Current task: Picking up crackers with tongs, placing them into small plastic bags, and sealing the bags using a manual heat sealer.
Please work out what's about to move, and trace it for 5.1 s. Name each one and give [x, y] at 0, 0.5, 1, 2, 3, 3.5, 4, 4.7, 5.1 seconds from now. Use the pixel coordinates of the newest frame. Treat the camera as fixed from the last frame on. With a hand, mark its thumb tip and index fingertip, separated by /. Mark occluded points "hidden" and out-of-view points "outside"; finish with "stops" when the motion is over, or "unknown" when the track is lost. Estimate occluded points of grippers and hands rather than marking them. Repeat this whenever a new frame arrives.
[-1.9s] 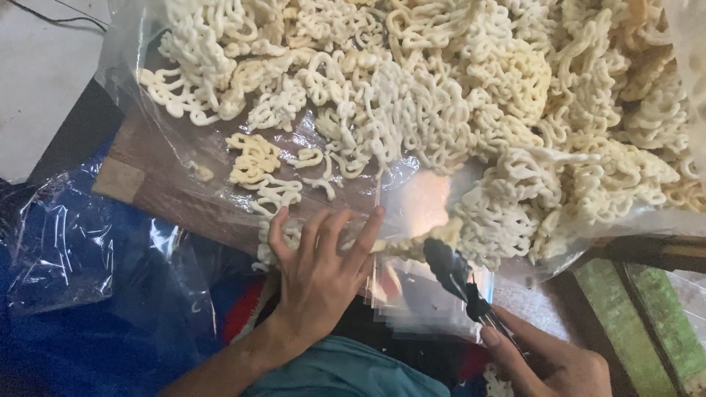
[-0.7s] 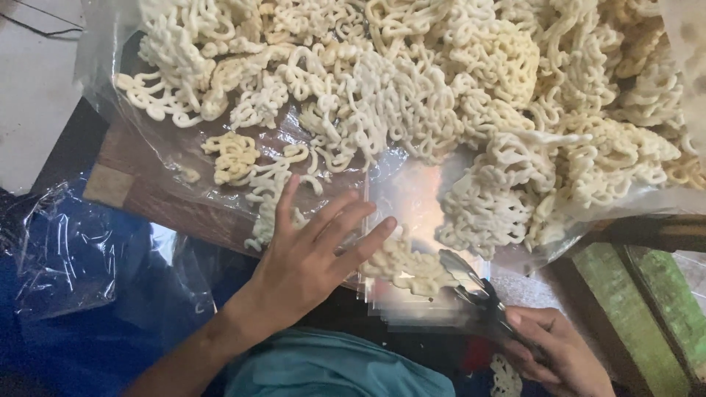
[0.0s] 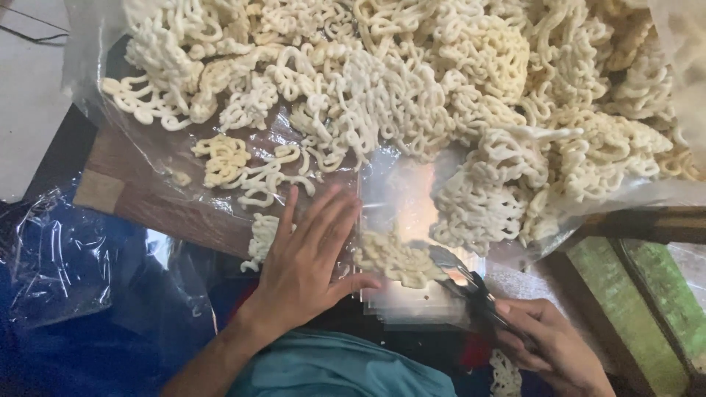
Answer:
black and metal tongs: [481, 298] [482, 302] [453, 293] [427, 286] [290, 219] [400, 190] [371, 250] [365, 280] [364, 288]
small clear plastic bag: [344, 254] [343, 261] [351, 265] [346, 271] [177, 267] [224, 253] [242, 252] [274, 265] [287, 262]
cream lattice cracker: [397, 259] [401, 273] [390, 274] [361, 279] [182, 251] [227, 241] [248, 242] [265, 265] [211, 258]
white looped cracker: [274, 176] [274, 176] [274, 176] [274, 176] [257, 178] [353, 166] [311, 218] [296, 270] [287, 254]
small white lattice cracker: [260, 238] [260, 238] [288, 235] [288, 231] [191, 289] [211, 272] [232, 267] hidden hidden
left hand: [384, 285]/[358, 201] [381, 295]/[356, 202] [412, 323]/[395, 219] [347, 247]/[378, 229] [222, 280]/[120, 223] [258, 268]/[172, 212] [277, 266]/[183, 213] [305, 264]/[231, 228] [309, 278]/[249, 230]
right hand: [497, 307]/[506, 334] [502, 318]/[499, 348] [472, 316]/[454, 326] [455, 314]/[432, 322] [318, 239]/[315, 207] [435, 226]/[442, 242] [400, 280]/[389, 259] [403, 302]/[396, 280] [409, 319]/[401, 266]

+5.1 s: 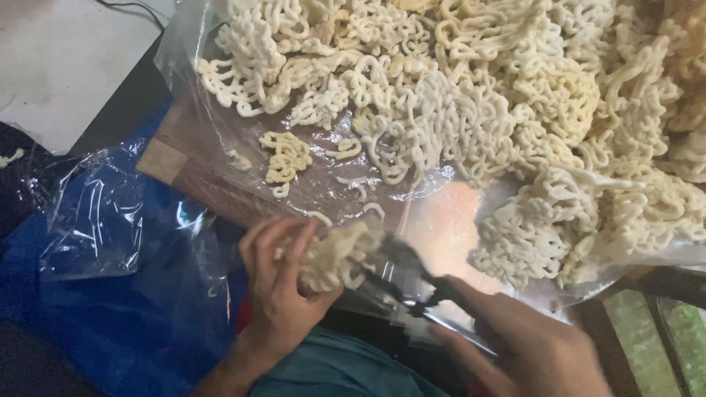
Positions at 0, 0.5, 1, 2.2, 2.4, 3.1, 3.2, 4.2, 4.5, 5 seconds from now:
black and metal tongs: [425, 300] [397, 205] [388, 188] [467, 306] [575, 311] [409, 243] stops
small clear plastic bag: [335, 260] [225, 230] [238, 221] [372, 281] [337, 256] [450, 253] [498, 266] [508, 308] [511, 315] [512, 315]
cream lattice cracker: [272, 245] [202, 222] [217, 216] hidden hidden hidden hidden hidden hidden hidden
white looped cracker: [351, 254] [244, 218] [257, 214] hidden hidden hidden hidden hidden hidden hidden
small yellow cracker: [285, 156] [285, 156] [307, 142] [371, 274] [326, 255] [425, 254] [460, 260] [480, 305] [478, 315] [473, 309]
left hand: [352, 279]/[308, 223] [256, 249]/[177, 188] [268, 244]/[186, 186] [386, 292]/[351, 233] [356, 271]/[304, 215] [476, 301]/[405, 206] [525, 321]/[457, 210] [477, 270]/[478, 253] [474, 264]/[477, 259] [479, 266]/[487, 262]
right hand: [449, 336]/[447, 284] [414, 230]/[406, 216] [401, 212]/[396, 191] [490, 356]/[490, 297] [598, 374]/[587, 305] [526, 309]/[549, 257] [616, 324]/[599, 280] [569, 302]/[564, 295] [577, 308]/[578, 298] [576, 310]/[594, 311]

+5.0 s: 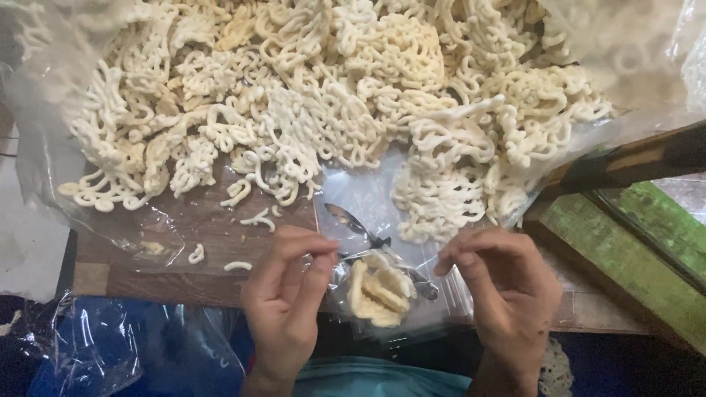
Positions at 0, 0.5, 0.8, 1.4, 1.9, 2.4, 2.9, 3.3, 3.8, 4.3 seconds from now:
small clear plastic bag: [384, 289] [390, 274] [412, 286] [639, 332] outside outside outside outside [641, 377] [593, 339]
small yellow cracker: [383, 291] [392, 281] [413, 293] [637, 342] outside outside outside outside [637, 383] hidden
left hand: [328, 258]/[336, 251] [339, 242]/[340, 233] [361, 245]/[347, 229] [614, 272]/[608, 265] outside outside outside outside [624, 324]/[608, 328] outside/[603, 390]
right hand: [458, 254]/[469, 248] [450, 236]/[453, 232] [481, 258]/[488, 242] outside outside outside outside outside outside outside/[603, 377]

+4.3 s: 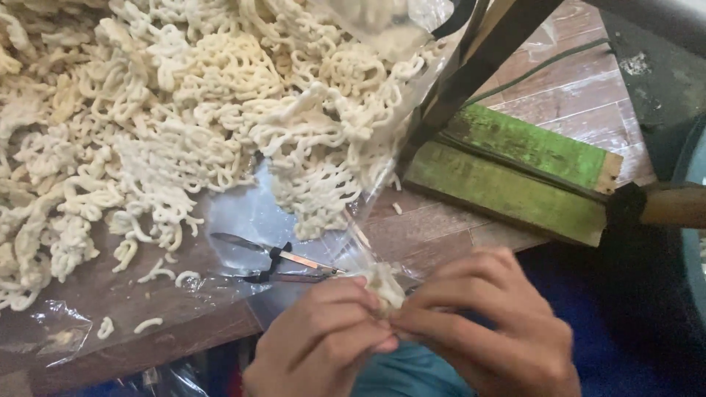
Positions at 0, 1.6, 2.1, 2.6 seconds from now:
small clear plastic bag: [381, 289] [688, 377] outside hidden
right hand: [414, 342]/[403, 317] outside outside [359, 335]/[352, 318]

